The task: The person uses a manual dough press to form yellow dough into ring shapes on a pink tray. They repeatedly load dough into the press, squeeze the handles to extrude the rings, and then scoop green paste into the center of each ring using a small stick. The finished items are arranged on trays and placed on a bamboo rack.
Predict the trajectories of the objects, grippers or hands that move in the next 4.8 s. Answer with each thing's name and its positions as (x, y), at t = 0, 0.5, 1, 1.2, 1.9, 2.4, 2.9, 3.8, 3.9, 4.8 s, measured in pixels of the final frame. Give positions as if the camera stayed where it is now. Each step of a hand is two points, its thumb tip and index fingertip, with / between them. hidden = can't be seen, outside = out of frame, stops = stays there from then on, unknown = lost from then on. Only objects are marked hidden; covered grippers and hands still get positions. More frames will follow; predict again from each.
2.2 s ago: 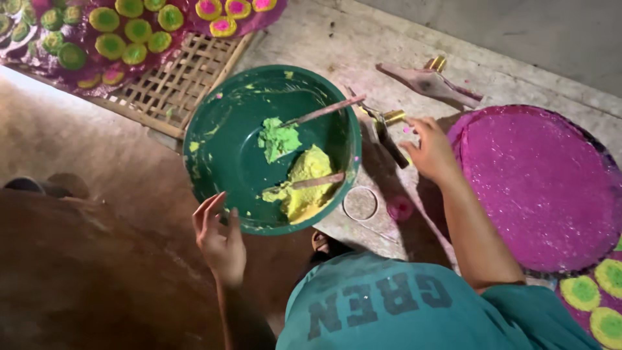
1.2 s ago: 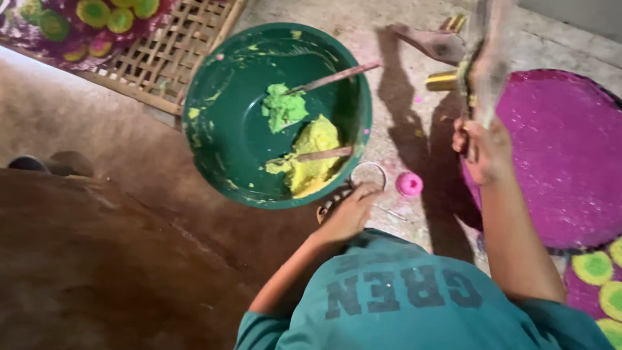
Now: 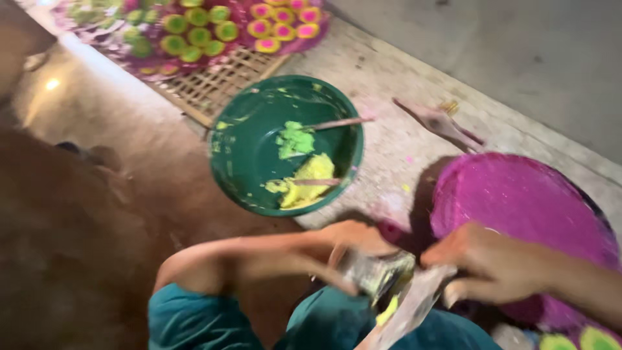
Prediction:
dough press barrel with wooden handles and brass nozzle: (377, 272) (246, 203) (229, 174) (240, 177) (253, 162) (287, 165) (282, 166) (261, 143) (265, 139) (270, 141)
dough press plunger with wooden handles and white piston: (413, 306) (332, 238) (236, 117) (232, 119) (238, 106) (313, 111) (309, 108) (260, 80) (261, 74) (290, 84)
wooden stick coated in yellow dough: (309, 183) (309, 183) (292, 158) (294, 167) (338, 188) (282, 143) (271, 147) (260, 104) (264, 118) (309, 174)
left hand: (386, 280)/(398, 271) (245, 206)/(255, 199) (240, 168)/(228, 150) (246, 160)/(225, 145) (238, 136)/(225, 120) (288, 160)/(282, 130) (282, 159)/(278, 134) (256, 123)/(240, 107) (260, 115)/(240, 98) (279, 151)/(279, 131)
right hand: (447, 297)/(445, 277) (353, 230)/(356, 217) (304, 153)/(306, 144) (310, 169)/(312, 166) (366, 190)/(352, 185) (302, 147)/(296, 138) (300, 150)/(293, 141) (312, 129)/(291, 102) (300, 152)/(287, 126) (308, 147)/(312, 104)

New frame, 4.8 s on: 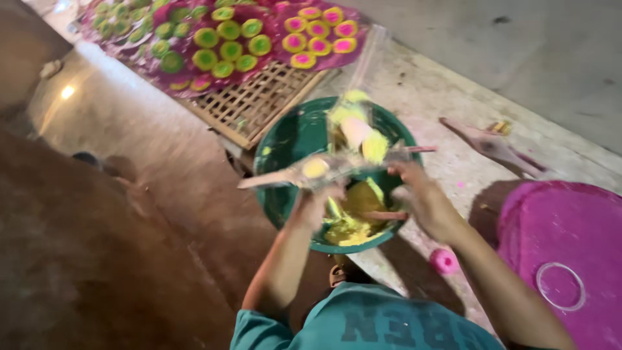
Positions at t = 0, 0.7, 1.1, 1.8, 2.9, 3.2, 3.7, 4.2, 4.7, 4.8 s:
dough press barrel with wooden handles and brass nozzle: (316, 170) outside outside outside (582, 276) (567, 286) outside outside (596, 259) (587, 249)
dough press plunger with wooden handles and white piston: (350, 115) outside outside outside (619, 276) (601, 282) outside outside outside outside
thin white guide ring: (561, 286) (561, 286) (561, 286) (561, 286) (561, 286) (561, 286) (566, 284) (552, 249) (564, 246) (564, 246)
left hand: (340, 191)/(339, 167) outside outside (592, 234)/outside (542, 194)/(559, 200) (532, 201)/(547, 207) (543, 302)/(570, 249) (530, 269)/(545, 216) (539, 163)/(583, 179) (525, 158)/(565, 172)
right hand: (388, 198)/(394, 150) outside outside outside outside/(619, 316) outside outside outside outside outside/(620, 301)

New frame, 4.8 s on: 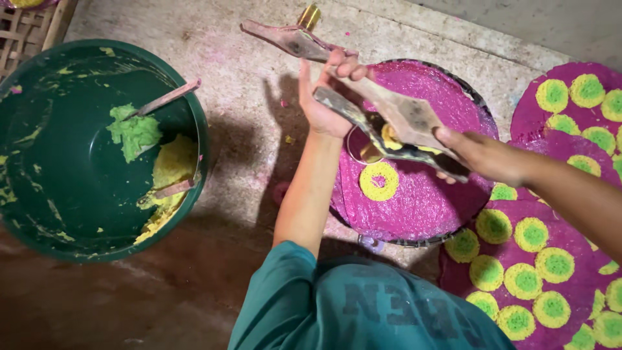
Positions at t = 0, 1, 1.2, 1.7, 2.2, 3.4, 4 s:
dough press barrel with wooden handles and brass nozzle: (386, 141) (446, 114) (392, 151) (366, 144) (364, 130) (510, 121) (382, 104)
dough press plunger with wooden handles and white piston: (412, 117) (492, 106) (427, 132) (387, 124) (390, 118) (552, 118) (408, 85)
thin white guide ring: (365, 145) (366, 144) (365, 150) (365, 150) (365, 150) (375, 104) (375, 112)
left hand: (296, 60)/(335, 66) (367, 161)/(366, 139) (311, 88)/(368, 61) (291, 85)/(316, 84) (301, 72)/(322, 76) (368, 127)/(369, 65) (324, 27)/(337, 38)
right hand: (441, 132)/(435, 171) (521, 136)/(474, 145) (465, 145)/(439, 172) (417, 136)/(423, 173) (415, 132)/(420, 149) (583, 157)/(510, 164) (436, 93)/(440, 129)

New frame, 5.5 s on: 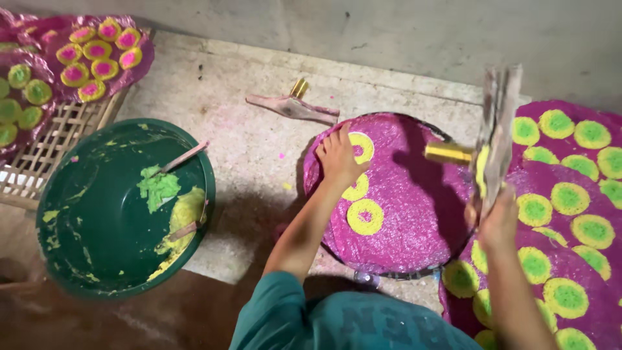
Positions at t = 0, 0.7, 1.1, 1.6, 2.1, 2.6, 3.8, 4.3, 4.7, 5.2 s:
dough press barrel with wooden handles and brass nozzle: (478, 157) (450, 303) outside outside (47, 252) (51, 257) (67, 229) (37, 227) (90, 221) (52, 207)
dough press plunger with wooden handles and white piston: (499, 156) (475, 290) outside (72, 292) (28, 200) (24, 210) (70, 164) (31, 174) (101, 161) (24, 149)
thin white guide ring: (357, 149) (379, 129) stops
wooden stick coated in yellow dough: (181, 232) (181, 232) (181, 232) (171, 225) (161, 218) (166, 191) (132, 202) (105, 194) (86, 215) (68, 185)
left hand: (370, 168)/(343, 125) (448, 290)/(487, 242) (294, 323)/(318, 267) outside/(77, 290) (71, 232)/(49, 227) (65, 227)/(28, 219) (90, 225)/(59, 193) (64, 217)/(46, 192) (111, 215)/(87, 178) (66, 195)/(27, 179)
right hand: (517, 185)/(480, 192) (501, 348)/(508, 321) outside (112, 244)/(108, 239) (158, 214)/(152, 204) (156, 198)/(159, 192) (140, 211)/(129, 199) (116, 205)/(102, 188) (63, 222)/(57, 214) (85, 204)/(97, 209)

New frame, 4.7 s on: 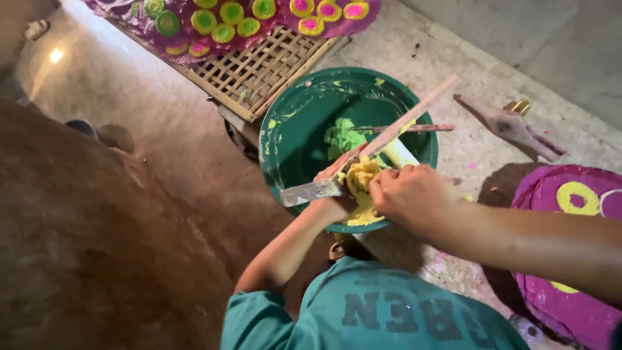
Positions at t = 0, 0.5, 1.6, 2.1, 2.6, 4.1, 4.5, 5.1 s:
dough press barrel with wooden handles and brass nozzle: (348, 182) (334, 156) (314, 129) (321, 129) (336, 157) (308, 137) (303, 132) (428, 217)
dough press plunger with wooden handles and white piston: (394, 134) (347, 96) (311, 75) (314, 67) (369, 113) (308, 84) (298, 74) (531, 190)
wooden stick coated in yellow dough: (371, 181) (338, 138) (353, 154) (359, 148) (357, 159) (345, 151) (339, 149) (356, 193)
left hand: (372, 187)/(366, 142) (351, 152)/(329, 122) (325, 124)/(286, 93) (333, 127)/(297, 92) (355, 165)/(350, 129) (317, 136)/(298, 114) (312, 129)/(275, 97) (438, 250)/(458, 225)
right hand: (390, 188)/(386, 178) (377, 170)/(375, 178) (384, 183)/(365, 151) (383, 174)/(371, 151) (385, 168)/(375, 155) (367, 174)/(357, 150) (360, 165)/(353, 148) (593, 194)/(565, 129)

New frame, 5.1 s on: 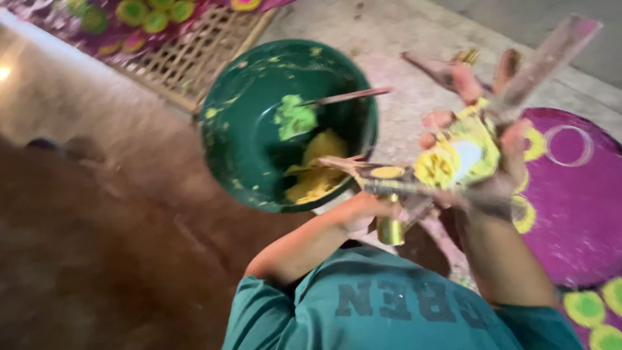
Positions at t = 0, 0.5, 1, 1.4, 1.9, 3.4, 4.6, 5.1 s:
dough press barrel with wooden handles and brass nozzle: (389, 185) (514, 275) (558, 279) (608, 304) (575, 249) (524, 192) (614, 216) (584, 201)
dough press plunger with wooden handles and white piston: (476, 141) (592, 327) (591, 340) outside (621, 301) (559, 185) outside outside
thin white guide ring: (568, 147) (568, 147) (568, 147) (568, 147) (568, 147) (568, 147) (478, 199) (493, 162)
round tray lined with pink sheets: (562, 194) (562, 194) (562, 194) (502, 193) (535, 209) (561, 176) stops
left hand: (401, 216)/(419, 188) (534, 310)/(537, 288) (611, 214)/outside (496, 121)/(498, 117) (463, 239)/(432, 210) (479, 122)/(498, 115) (475, 221)/(502, 166) (525, 169)/(523, 122)
right hand: (529, 136)/(504, 73) (582, 331)/outside outside/(565, 345) outside (574, 344)/(572, 314) (585, 208)/(555, 231) outside outside/(607, 234)

